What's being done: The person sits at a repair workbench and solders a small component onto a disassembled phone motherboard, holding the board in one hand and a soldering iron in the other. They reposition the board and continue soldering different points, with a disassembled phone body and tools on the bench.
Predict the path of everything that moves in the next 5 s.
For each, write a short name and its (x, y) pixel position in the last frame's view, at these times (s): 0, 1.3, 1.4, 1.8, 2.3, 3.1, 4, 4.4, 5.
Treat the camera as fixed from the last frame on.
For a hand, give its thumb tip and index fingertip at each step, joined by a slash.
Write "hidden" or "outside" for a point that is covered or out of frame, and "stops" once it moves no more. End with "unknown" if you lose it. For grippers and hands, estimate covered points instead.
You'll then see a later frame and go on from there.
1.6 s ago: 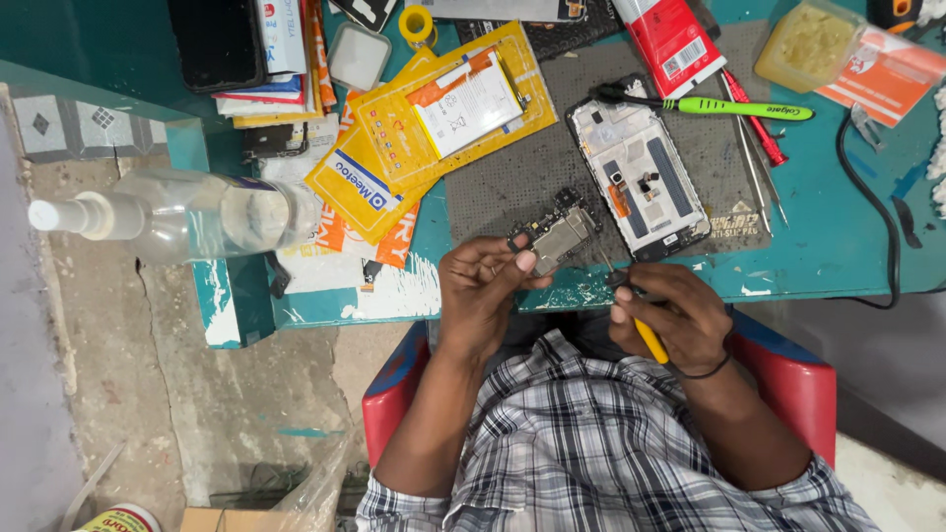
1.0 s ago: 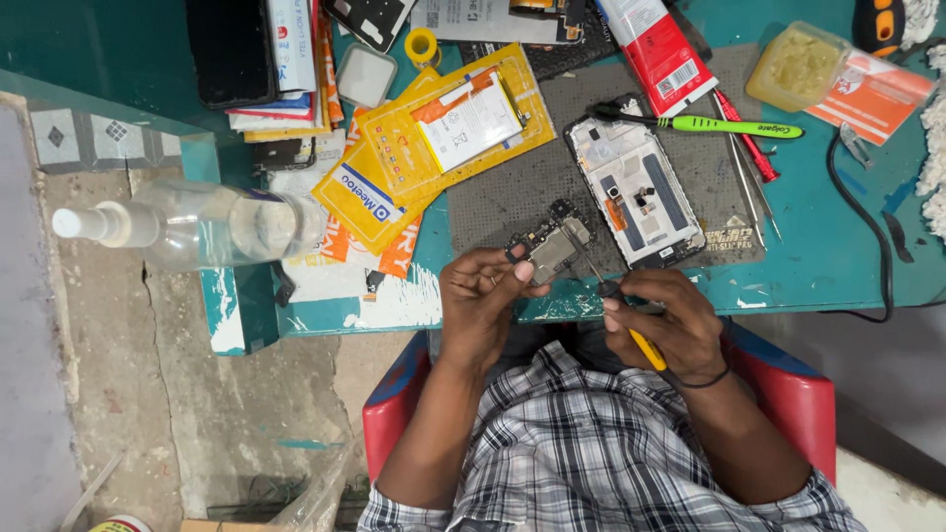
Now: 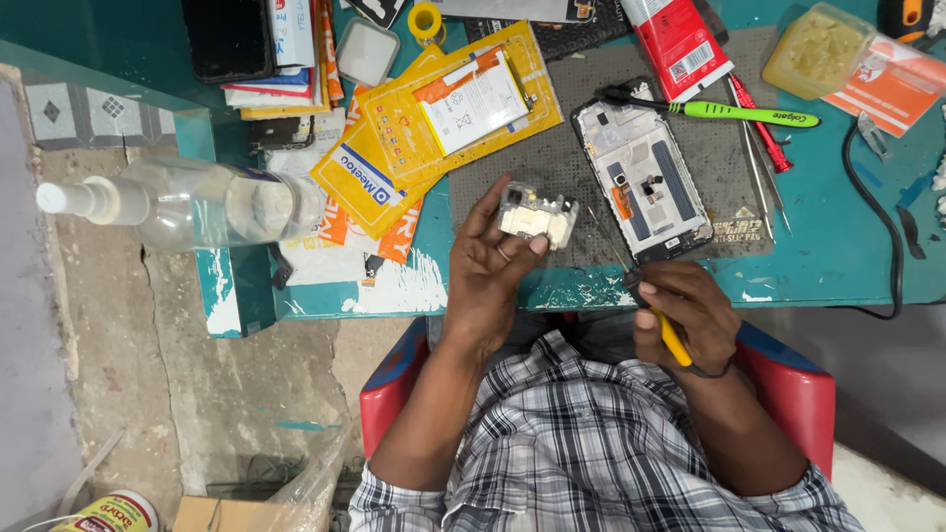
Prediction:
yellow-handled soldering iron: (647, 301) (613, 303) (613, 304) (616, 299) (607, 287) (604, 283) (607, 296) (607, 301) (602, 302)
left hand: (541, 242)/(506, 180) (529, 239)/(527, 221) (530, 238)/(528, 220) (527, 238)/(523, 222) (519, 224)/(516, 208) (521, 219)/(519, 207) (515, 239)/(509, 225) (517, 242)/(511, 224) (519, 241)/(515, 219)
right hand: (637, 305)/(646, 286) (598, 309)/(598, 297) (597, 309)/(597, 298) (603, 299)/(600, 290) (597, 285)/(597, 271) (590, 288)/(591, 269) (596, 296)/(595, 287) (590, 307)/(592, 298) (586, 307)/(586, 300)

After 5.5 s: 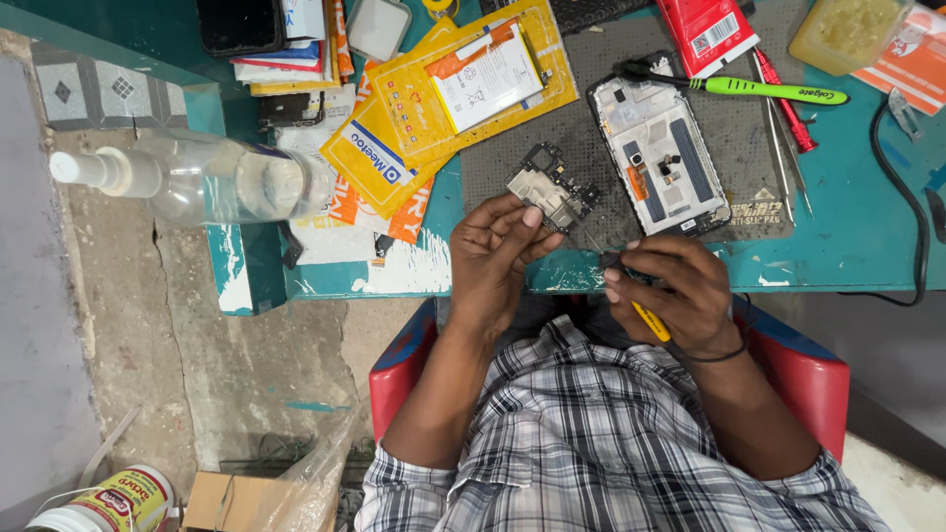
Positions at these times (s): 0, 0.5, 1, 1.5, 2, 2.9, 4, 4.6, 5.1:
phone motherboard with metal shields: (551, 189) (538, 194) (551, 205) (563, 208) (573, 222) stops
yellow-handled soldering iron: (622, 284) (636, 292) (635, 290) (652, 279) (649, 270) stops
left hand: (531, 218)/(529, 204) (543, 213)/(526, 180) (557, 226)/(538, 182) (556, 229)/(551, 178) (555, 242)/(542, 188) (551, 247)/(536, 185) stops
right hand: (609, 284)/(608, 275) (618, 295)/(625, 284) (617, 293)/(627, 277) (639, 288)/(645, 267) (636, 270)/(647, 249) (632, 272)/(640, 255) (633, 272)/(640, 258) (634, 271)/(642, 248) (637, 271)/(642, 245)

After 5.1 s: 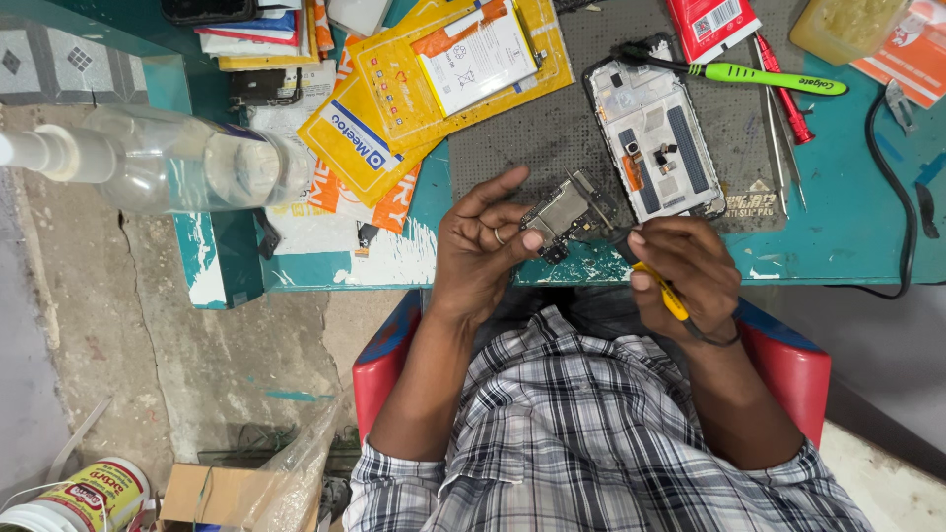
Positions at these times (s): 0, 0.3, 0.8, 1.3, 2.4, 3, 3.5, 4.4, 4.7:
yellow-handled soldering iron: (636, 259) (629, 262) (616, 274) (615, 272) (632, 261) (620, 271) (636, 262) (629, 262) (627, 265)
right hand: (628, 263)/(633, 236) (616, 266)/(622, 247) (610, 281)/(610, 263) (608, 279)/(610, 262) (623, 263)/(627, 240) (612, 279)/(615, 254) (627, 263)/(629, 245) (614, 268)/(622, 251) (618, 270)/(622, 255)

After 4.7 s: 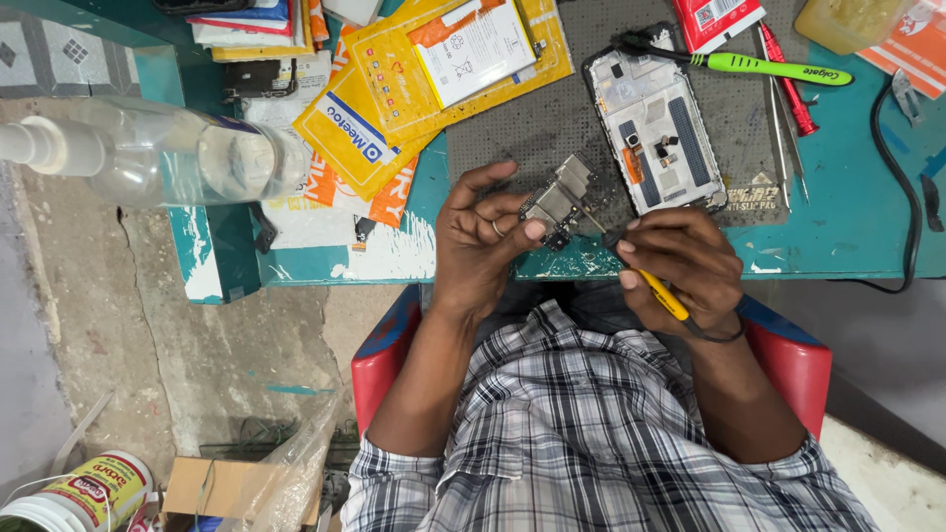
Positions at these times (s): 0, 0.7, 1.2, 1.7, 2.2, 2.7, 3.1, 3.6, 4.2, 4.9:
phone motherboard with metal shields: (556, 201) (540, 174) (533, 159) (502, 174) (513, 181) (514, 172) (533, 174) (537, 169) (541, 189) (537, 194)
yellow-handled soldering iron: (628, 259) (622, 241) (604, 209) (636, 232) (644, 228) (638, 226) (630, 227) (642, 245) (619, 244) (615, 242)
left hand: (540, 228)/(511, 166) (525, 200)/(495, 144) (513, 170)/(489, 114) (500, 159)/(499, 136) (513, 168)/(509, 142) (502, 161)/(499, 128) (521, 190)/(498, 122) (525, 190)/(512, 134) (525, 208)/(528, 164) (522, 214)/(526, 169)
right hand: (619, 264)/(623, 248) (612, 244)/(612, 226) (593, 219)/(596, 192) (628, 239)/(633, 218) (637, 233)/(647, 209) (632, 233)/(642, 209) (623, 232)/(627, 203) (628, 245)/(637, 225) (604, 243)/(617, 219) (598, 244)/(606, 222)

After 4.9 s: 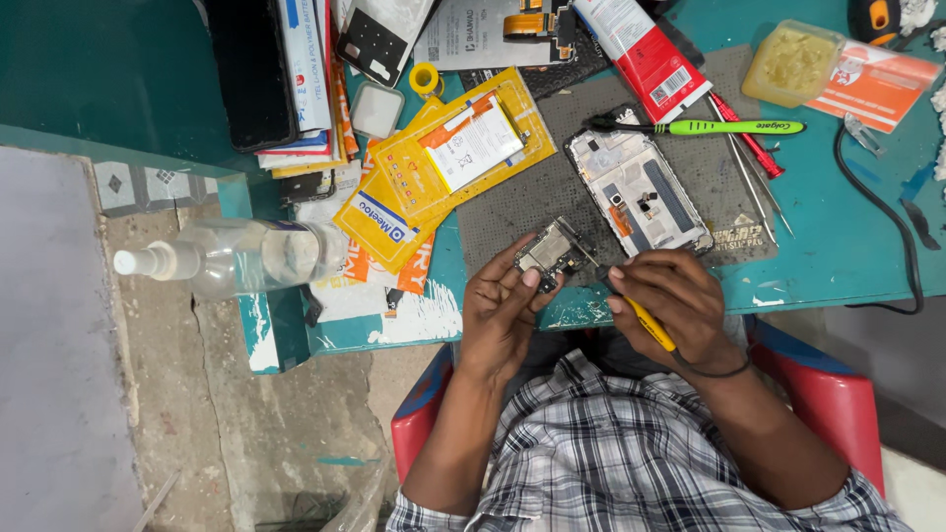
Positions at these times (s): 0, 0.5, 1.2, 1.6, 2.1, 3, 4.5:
right hand: (609, 294)/(612, 274) (605, 296)/(611, 270) (602, 299)/(604, 278) (603, 296)/(611, 273) (602, 300)/(606, 276) (598, 307)/(600, 278) (596, 306)/(594, 283)

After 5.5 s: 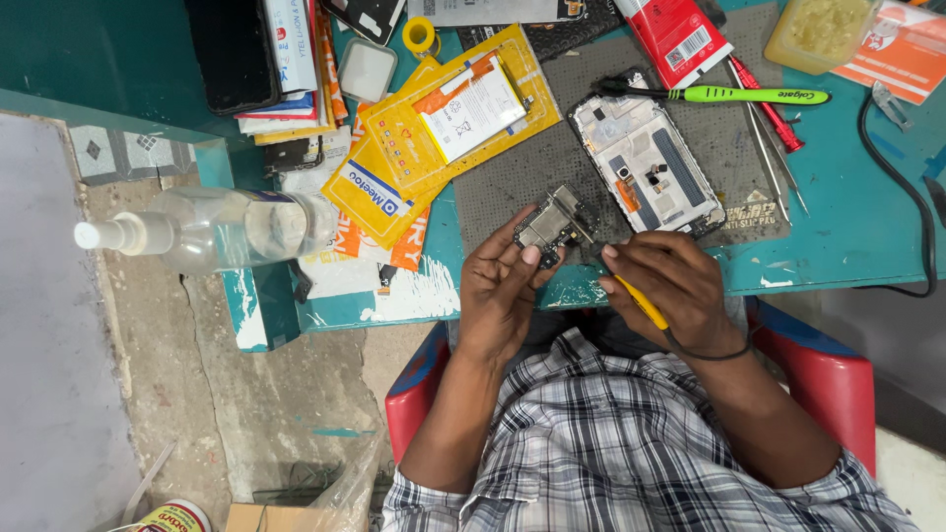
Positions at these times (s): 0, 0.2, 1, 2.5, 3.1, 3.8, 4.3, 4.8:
phone motherboard with metal shields: (548, 225) (550, 228) (544, 224) (550, 224) (538, 228) (541, 229) (525, 249) (517, 268)
yellow-handled soldering iron: (613, 270) (615, 271) (614, 274) (598, 285) (680, 279) stops
left hand: (537, 250)/(536, 208) (539, 253)/(540, 211) (532, 248)/(531, 206) (536, 248)/(537, 206) (532, 233)/(525, 209) (531, 237)/(515, 218) (502, 232)/(498, 207) (456, 211)/(536, 183)
right hand: (602, 277)/(605, 249) (604, 276)/(609, 248) (602, 280)/(604, 251) (590, 296)/(588, 271) (668, 299)/(688, 261) (658, 297)/(678, 261) stops

